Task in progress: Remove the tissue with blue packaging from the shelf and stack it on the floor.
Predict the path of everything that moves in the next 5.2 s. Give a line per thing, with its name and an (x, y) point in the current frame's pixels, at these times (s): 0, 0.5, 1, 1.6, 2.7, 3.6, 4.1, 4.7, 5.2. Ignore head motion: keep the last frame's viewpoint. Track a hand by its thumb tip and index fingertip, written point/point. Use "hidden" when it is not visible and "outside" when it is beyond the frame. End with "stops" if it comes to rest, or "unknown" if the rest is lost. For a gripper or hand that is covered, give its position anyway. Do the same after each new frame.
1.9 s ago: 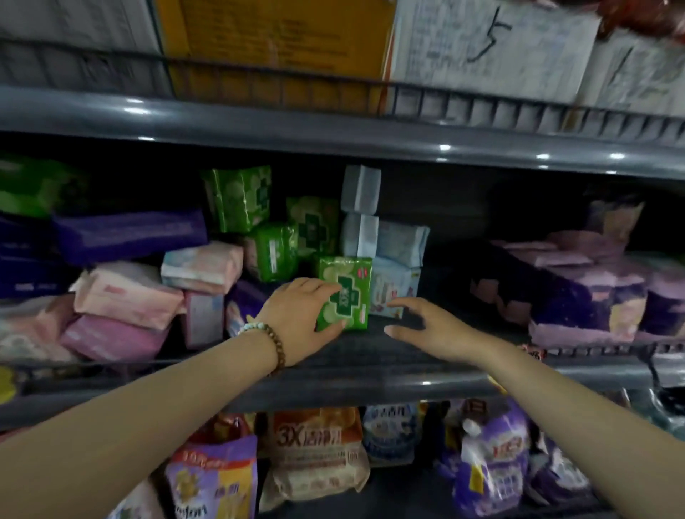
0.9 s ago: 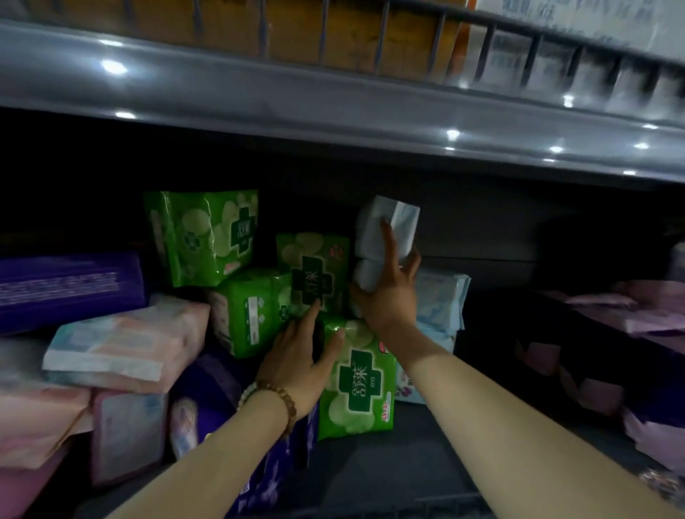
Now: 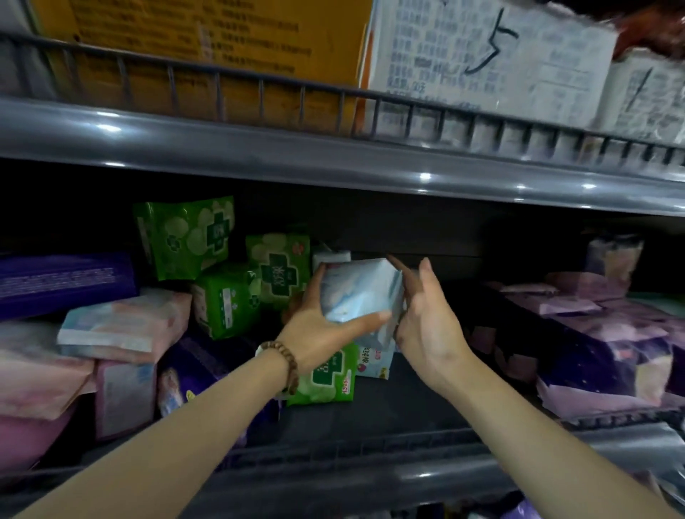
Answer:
light blue tissue packs: (362, 296) (307, 312) (307, 309) (240, 514) outside outside outside outside hidden
light blue tissue pack: (377, 358) (377, 358) (387, 353) outside outside outside outside outside outside
left hand: (395, 314)/(328, 261) (295, 291)/(304, 304) (294, 288)/(298, 303) (194, 413)/(256, 439) outside outside outside outside outside
right hand: (416, 262)/(378, 262) (381, 322)/(394, 319) (378, 343)/(405, 330) (389, 499)/(345, 477) outside outside outside outside outside

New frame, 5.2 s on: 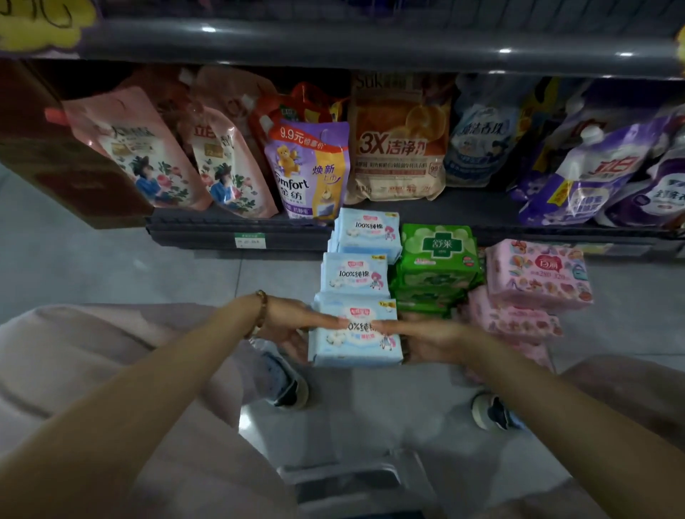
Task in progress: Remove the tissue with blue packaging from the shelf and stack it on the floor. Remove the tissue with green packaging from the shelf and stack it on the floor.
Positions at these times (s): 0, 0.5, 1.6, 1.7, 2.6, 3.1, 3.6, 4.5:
light blue tissue packs: (354, 349) (359, 373) (354, 368) stops
light blue tissue pack: (356, 331) (359, 362) (354, 360) stops
green tissue pack: outside outside outside outside outside outside outside (444, 332)
left hand: (350, 327)/(339, 336) (356, 360)/(354, 367) (307, 287)/(298, 268) (316, 255)/(308, 237) outside outside outside (432, 262)/(437, 239)
right hand: (376, 327)/(363, 321) (371, 357)/(368, 359) (422, 310)/(419, 289) (434, 275)/(432, 253) outside outside outside (471, 328)/(463, 336)

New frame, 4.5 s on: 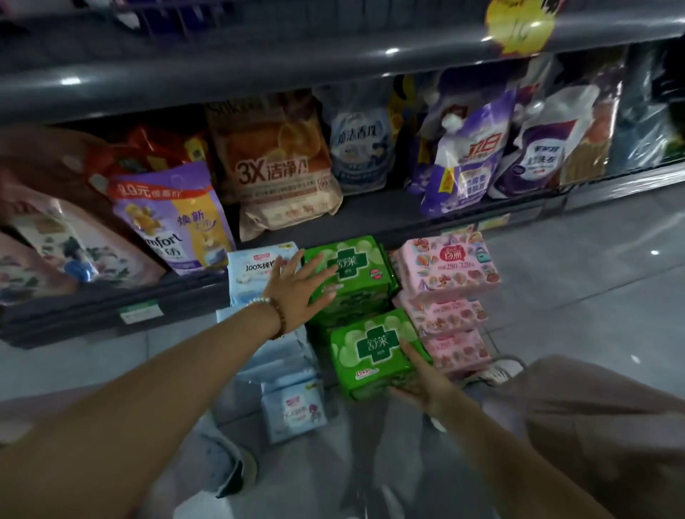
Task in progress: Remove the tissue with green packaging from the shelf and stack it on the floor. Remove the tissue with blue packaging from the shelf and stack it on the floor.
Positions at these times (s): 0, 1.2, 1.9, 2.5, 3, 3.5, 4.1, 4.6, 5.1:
green tissue pack: (377, 351) (360, 353) stops
light blue tissue pack: outside outside outside outside outside outside outside (297, 213) (291, 437)
light blue tissue pack: outside outside outside outside outside outside outside (267, 95) (270, 411)
left hand: (335, 289)/(337, 261) (343, 291)/(327, 258) outside outside outside outside outside (205, 40)/(265, 109) (263, 374)/(277, 384)
right hand: (396, 343)/(395, 349) (378, 327)/(377, 325) outside outside outside outside outside (308, 47)/(287, 116) (276, 368)/(271, 388)

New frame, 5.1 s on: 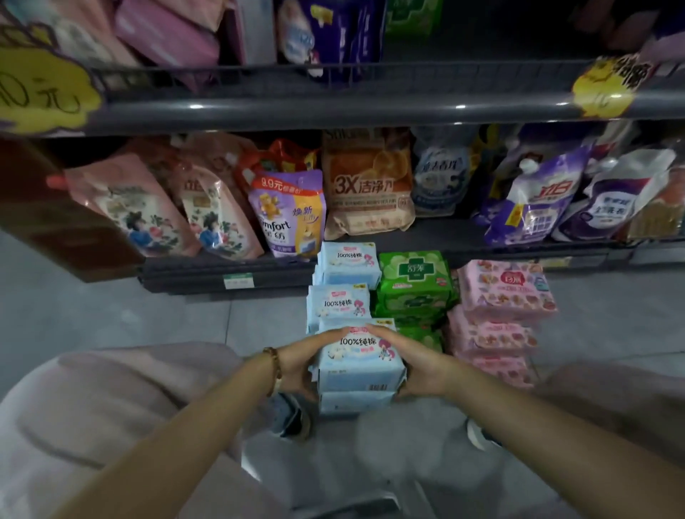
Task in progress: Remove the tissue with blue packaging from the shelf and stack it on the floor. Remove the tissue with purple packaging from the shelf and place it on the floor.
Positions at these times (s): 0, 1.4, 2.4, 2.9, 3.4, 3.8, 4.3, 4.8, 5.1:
light blue tissue pack: (360, 355) (345, 366) (340, 361) stops
purple tissue packs: (330, 37) (330, 37) (330, 37) (330, 37) (335, 21) (359, 15) (376, 23) outside outside
left hand: (351, 331)/(354, 349) (336, 349)/(332, 358) (325, 172)/(318, 148) outside outside outside outside outside outside
right hand: (363, 328)/(352, 347) (350, 357)/(351, 359) (395, 196)/(393, 178) (344, 5)/outside (329, 29)/outside (373, 10)/outside (384, 33)/outside outside outside

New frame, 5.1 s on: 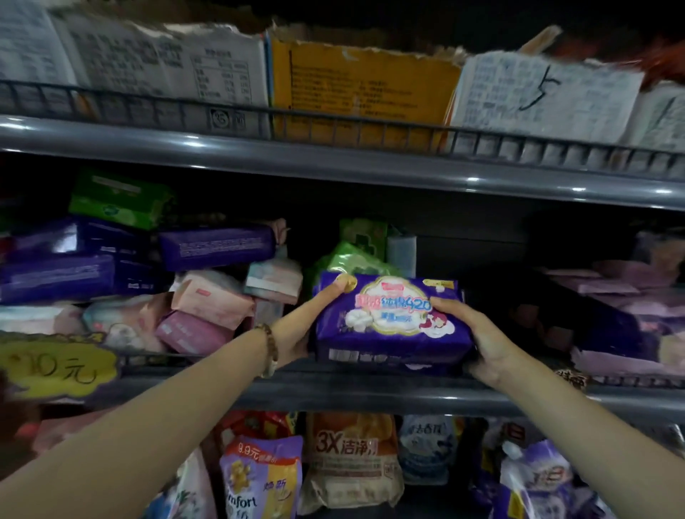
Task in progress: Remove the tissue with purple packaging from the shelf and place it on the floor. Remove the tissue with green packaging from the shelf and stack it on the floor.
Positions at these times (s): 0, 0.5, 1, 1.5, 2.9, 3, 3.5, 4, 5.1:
purple tissue packs: (392, 321) (378, 353) (241, 442) outside outside outside stops
green tissue pack: (353, 262) (353, 262) (353, 262) (353, 262) (353, 262) (353, 262) (353, 262) (353, 262) (455, 305)
left hand: (356, 287)/(354, 307) (343, 325)/(348, 344) (189, 444)/(217, 447) outside outside outside (252, 402)/(256, 366) (384, 337)/(364, 299) (450, 288)/(447, 304)
right hand: (430, 306)/(416, 302) (416, 333)/(399, 342) (290, 410)/(270, 417) outside outside outside (328, 403)/(332, 379) (421, 324)/(443, 310) (471, 301)/(470, 295)

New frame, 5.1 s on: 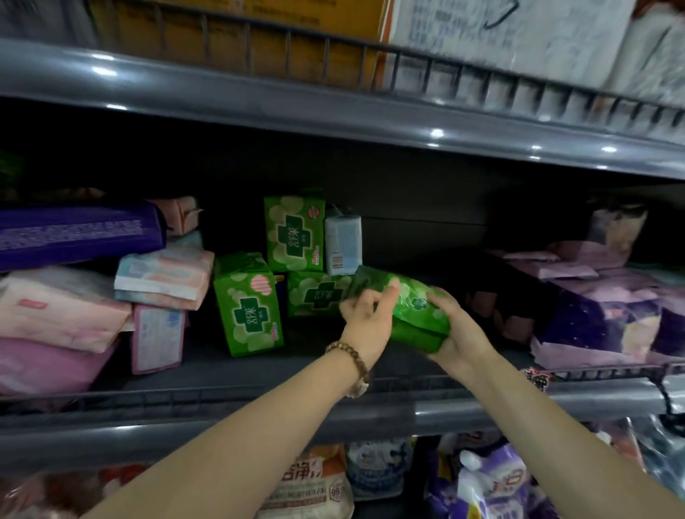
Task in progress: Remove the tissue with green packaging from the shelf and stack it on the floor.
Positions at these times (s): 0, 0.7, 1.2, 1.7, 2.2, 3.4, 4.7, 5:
green tissue pack: (400, 308) (403, 452) outside outside outside hidden hidden hidden
green tissue pack: (248, 304) (248, 304) (248, 304) (248, 304) (248, 304) (248, 304) (297, 352) (359, 512)
left hand: (397, 281)/(394, 301) (415, 494)/(342, 456) outside outside outside (208, 350)/(192, 273) (263, 421)/(244, 302) (256, 439)/(323, 511)
right hand: (424, 295)/(422, 287) (460, 494)/(420, 479) outside outside outside (251, 377)/(275, 325) (324, 328)/(345, 322) outside/(396, 428)

